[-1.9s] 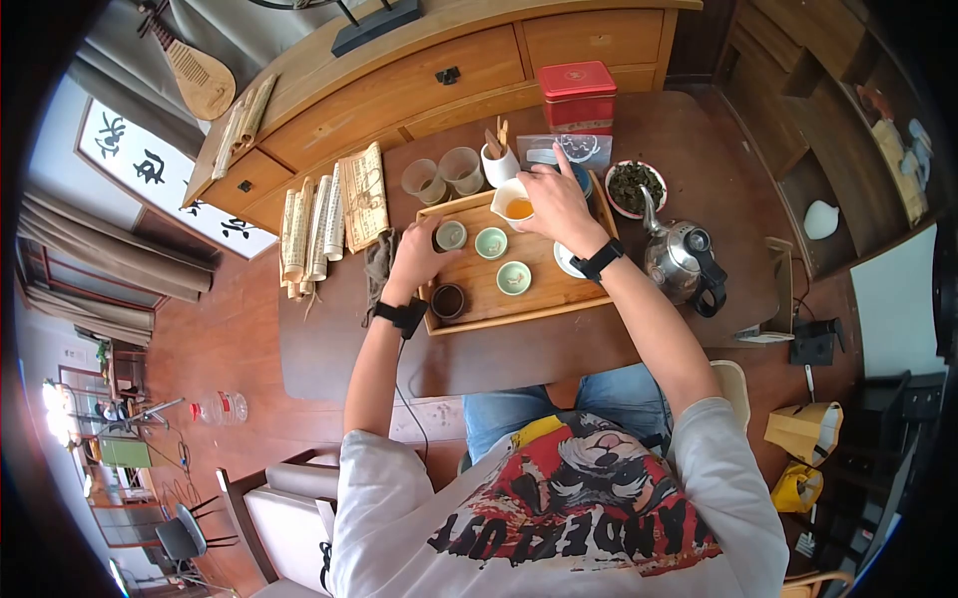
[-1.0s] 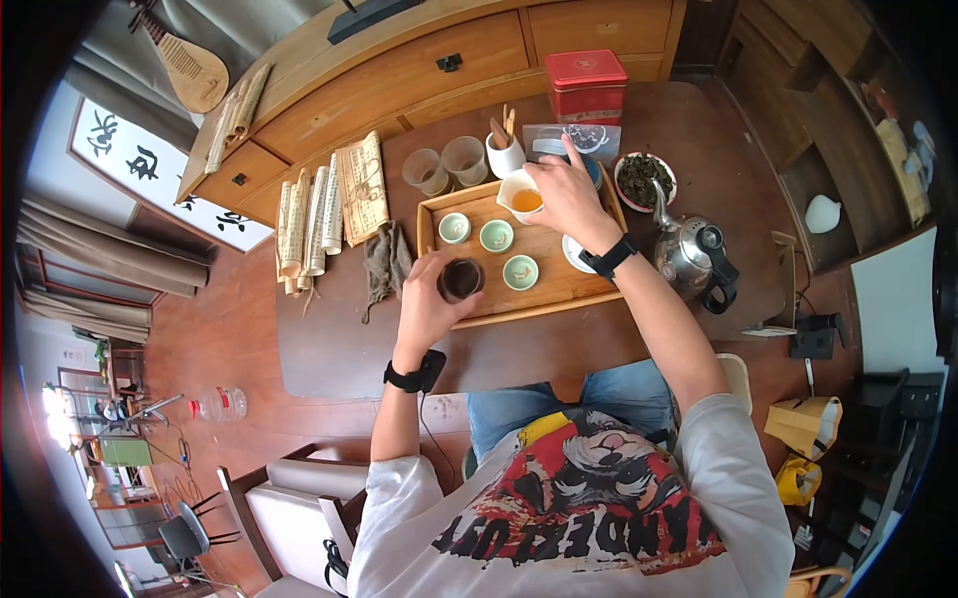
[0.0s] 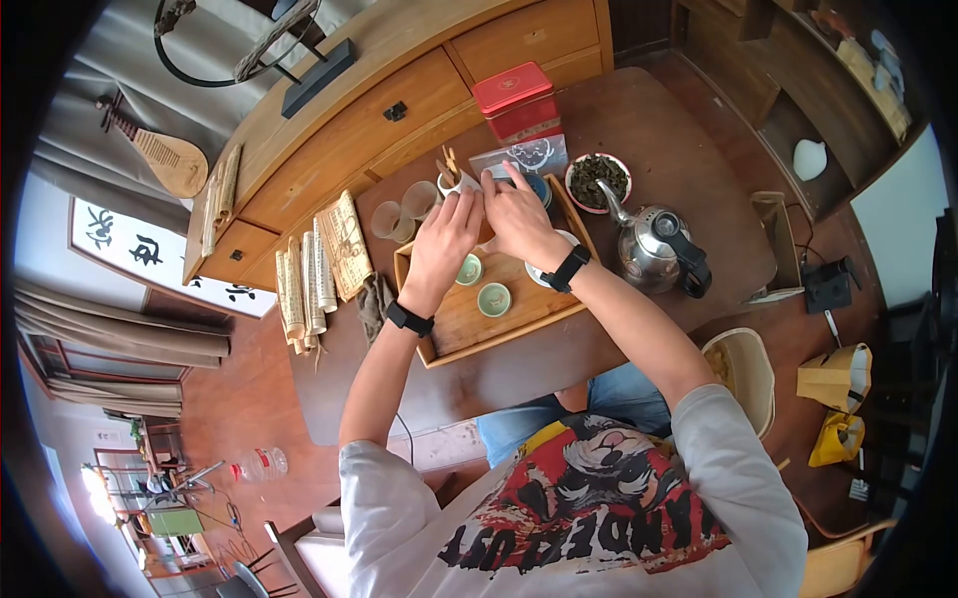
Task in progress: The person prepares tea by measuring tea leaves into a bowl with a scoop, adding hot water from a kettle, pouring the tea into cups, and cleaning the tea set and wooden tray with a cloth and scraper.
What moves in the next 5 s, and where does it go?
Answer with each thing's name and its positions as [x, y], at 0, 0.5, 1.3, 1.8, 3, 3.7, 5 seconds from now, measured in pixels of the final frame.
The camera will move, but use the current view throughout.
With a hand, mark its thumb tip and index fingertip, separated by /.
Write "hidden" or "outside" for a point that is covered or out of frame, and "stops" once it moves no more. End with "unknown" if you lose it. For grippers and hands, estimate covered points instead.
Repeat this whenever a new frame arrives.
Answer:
white tea pitcher: [480, 226] [479, 226] [480, 226] [455, 235] [412, 302] [387, 304] [353, 247]
dark brown teacup: [446, 252] [440, 277] [442, 318] stops
left hand: [463, 224]/[475, 196] [458, 286]/[430, 258] [456, 324]/[422, 301] [458, 304]/[423, 276] [437, 305]/[390, 297] [417, 304]/[369, 297] [374, 252]/[339, 238]
right hand: [490, 240]/[488, 171] [487, 245]/[485, 179] [486, 246]/[479, 204] [460, 261]/[451, 205] [409, 329]/[416, 282] [405, 343]/[396, 277] [474, 294]/[465, 287]

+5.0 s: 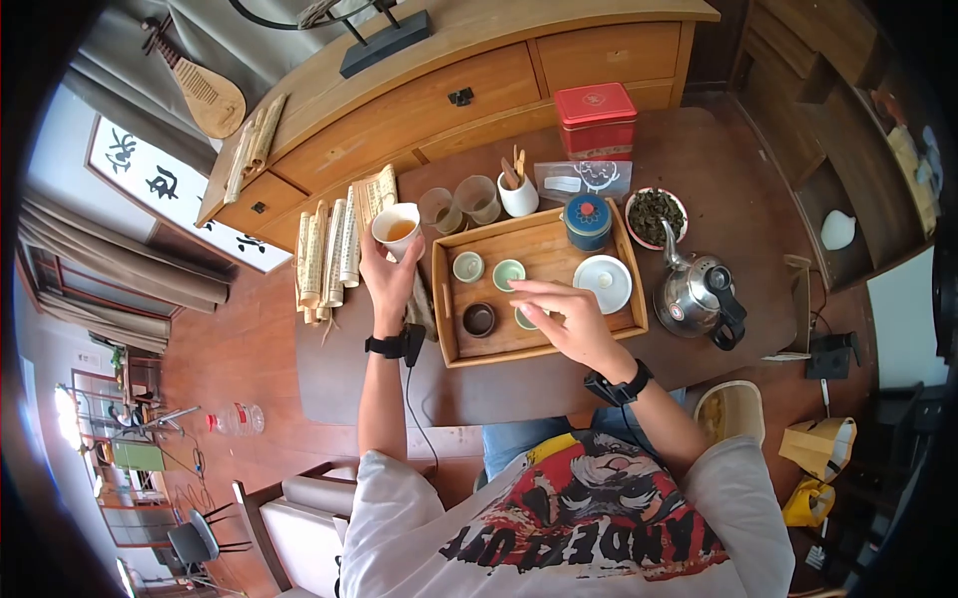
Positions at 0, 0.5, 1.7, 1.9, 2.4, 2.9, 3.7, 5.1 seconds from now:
white tea pitcher: [397, 229] [406, 221] [404, 208] [406, 202] [405, 173] [415, 185] [533, 235] [534, 237]
left hand: [418, 239]/[382, 216] [425, 234]/[399, 212] [416, 224]/[398, 206] [418, 217]/[400, 202] [414, 186]/[402, 175] [425, 201]/[409, 174] [542, 256]/[527, 212] [494, 330]/[467, 298]
right hand: [525, 307]/[516, 297] [540, 300]/[529, 307] [544, 318]/[538, 321] [546, 322]/[540, 324] [555, 328]/[554, 333] [561, 336]/[561, 343] [566, 344]/[564, 344] [560, 337]/[558, 338]

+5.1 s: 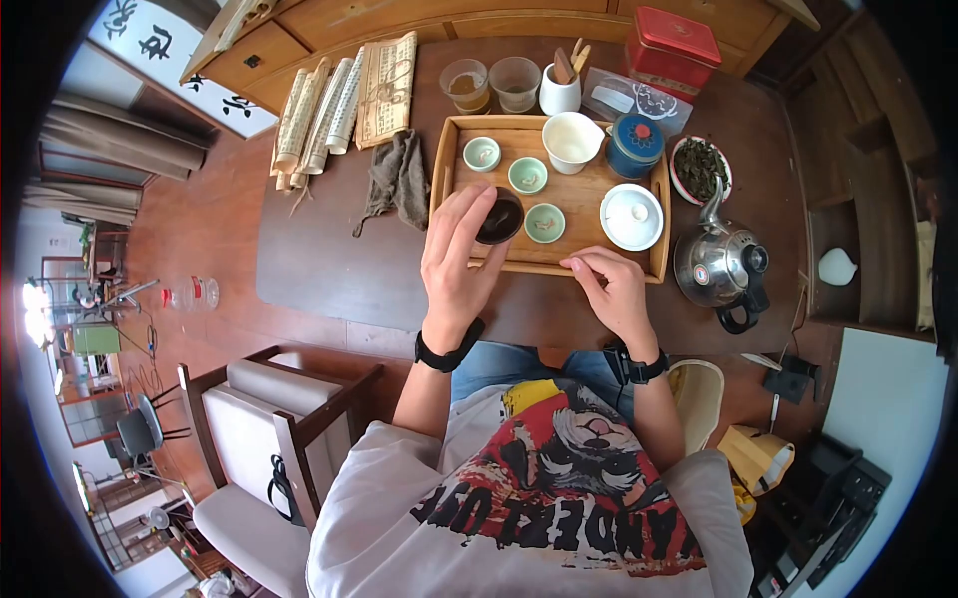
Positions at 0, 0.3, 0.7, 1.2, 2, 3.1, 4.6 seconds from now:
dark brown teacup: [498, 217] [519, 240] [525, 247] [444, 136] [464, 65] [483, 235] [483, 235]
pale green teacup: [481, 154] [481, 154] [481, 154] [481, 154] [481, 154] [481, 154] [499, 208]
left hand: [504, 233]/[488, 185] [546, 274]/[474, 185] [549, 274]/[470, 187] [471, 150]/[438, 112] [462, 82]/[481, 50] [482, 180]/[469, 136] [511, 230]/[493, 181]

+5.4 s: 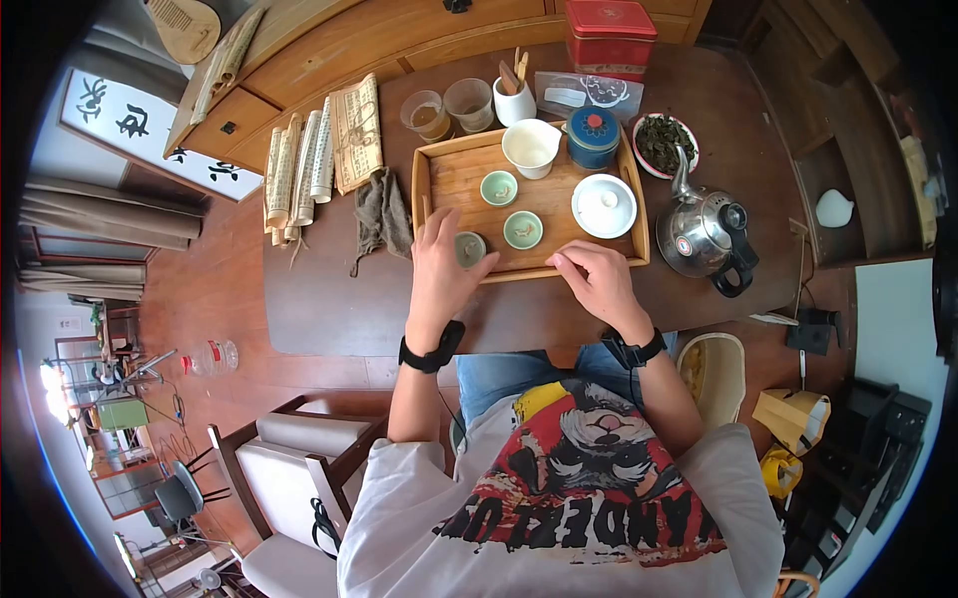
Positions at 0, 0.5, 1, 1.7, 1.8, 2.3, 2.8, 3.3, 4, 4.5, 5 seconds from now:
pale green teacup: [498, 188] [502, 186] [490, 189] [482, 213] [455, 196] [453, 210] [451, 211] [451, 211] hidden hidden hidden
pale green teacup: [522, 230] [522, 230] [522, 230] [522, 230] [522, 230] [522, 230] [528, 230] [535, 240] [452, 219] [449, 208] [451, 209]
left hand: [485, 253]/[463, 214] [500, 210]/[502, 172] [505, 210]/[484, 156] [491, 240]/[470, 176] [464, 220]/[451, 172] [444, 223]/[464, 192] [523, 251]/[526, 210] [544, 268]/[518, 199] [470, 242]/[439, 185] [451, 229]/[448, 176] [557, 180]/[493, 130]

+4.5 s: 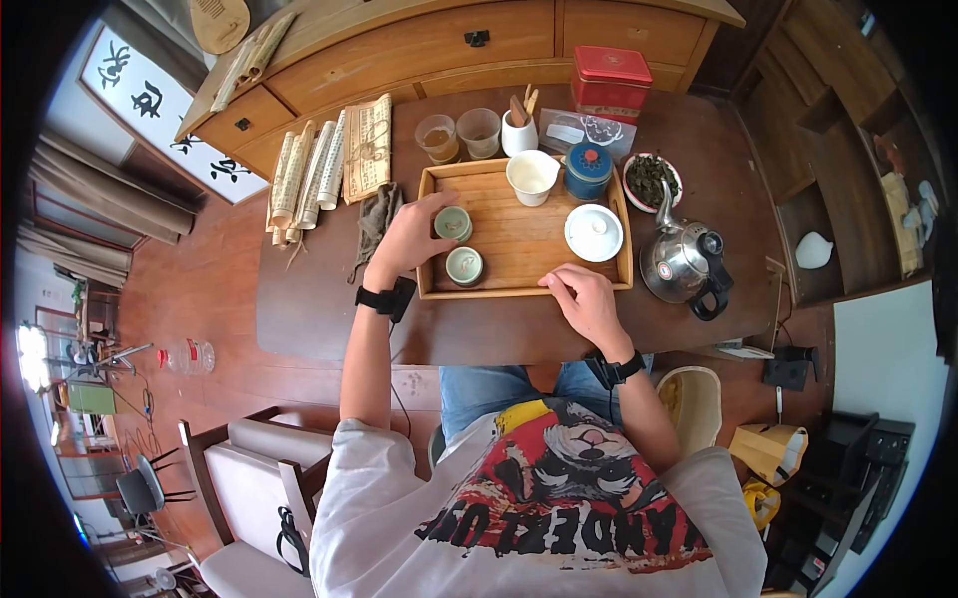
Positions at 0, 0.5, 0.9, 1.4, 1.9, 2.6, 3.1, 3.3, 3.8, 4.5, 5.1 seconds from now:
white tea pitcher: [531, 176] [533, 175] [529, 178] [490, 185] [419, 124] [433, 98] [447, 163] [450, 179] stops
stainless steel kettle: [683, 262] [683, 262] [683, 262] [683, 262] [683, 262] [683, 262] [683, 262] [683, 262] [683, 262] [683, 262] [702, 262]
left hand: [452, 244]/[455, 195] [553, 207]/[500, 157] [551, 196]/[512, 159] [498, 207]/[473, 153] [420, 144]/[416, 96] [415, 104]/[449, 81] [457, 186]/[447, 143] [458, 200]/[451, 155] [459, 202]/[449, 153] [685, 293]/[697, 238] [727, 294]/[722, 245]
right hand: [549, 276]/[548, 282] [548, 279]/[548, 282] [553, 282]/[552, 284] [547, 280]/[548, 284] [548, 279]/[552, 285] [551, 284]/[555, 288] [548, 283]/[553, 287] [549, 282]/[555, 287] [551, 286]/[552, 288] [761, 277]/[746, 286] [714, 304]/[694, 310]

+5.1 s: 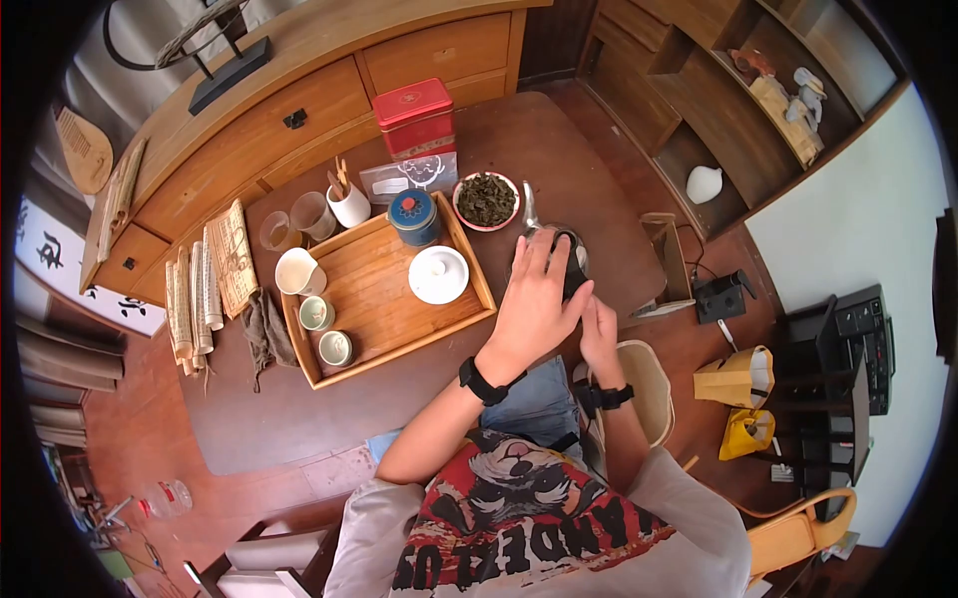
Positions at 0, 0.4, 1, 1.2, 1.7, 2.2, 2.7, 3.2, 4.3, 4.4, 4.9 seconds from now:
white gaiwan lid: [439, 274] [439, 274] [439, 274] [439, 274] [434, 273] [472, 247] [450, 253] [379, 304] stops
white gaiwan bowl: [439, 283] [439, 283] [439, 283] [439, 283] [439, 283] [424, 280] [410, 286] [410, 286] [438, 261] [446, 236] [505, 200]
left hand: [586, 285]/[563, 239] [595, 279]/[578, 236] [527, 287]/[505, 244] [457, 300]/[408, 256] [441, 308]/[396, 270] [422, 306]/[397, 269] [404, 307]/[382, 275] [354, 328]/[326, 305] [464, 280]/[415, 245] [472, 259]/[420, 217] [477, 193]/[493, 177]
right hand: [586, 294]/[568, 306] [586, 292]/[562, 307] [620, 285]/[614, 289] [611, 286]/[606, 287] [434, 281]/[435, 258] [479, 241]/[466, 238] [453, 250]/[446, 243] [384, 311]/[376, 296] [490, 246]/[468, 245] [500, 245]/[477, 240] [508, 282]/[494, 272]

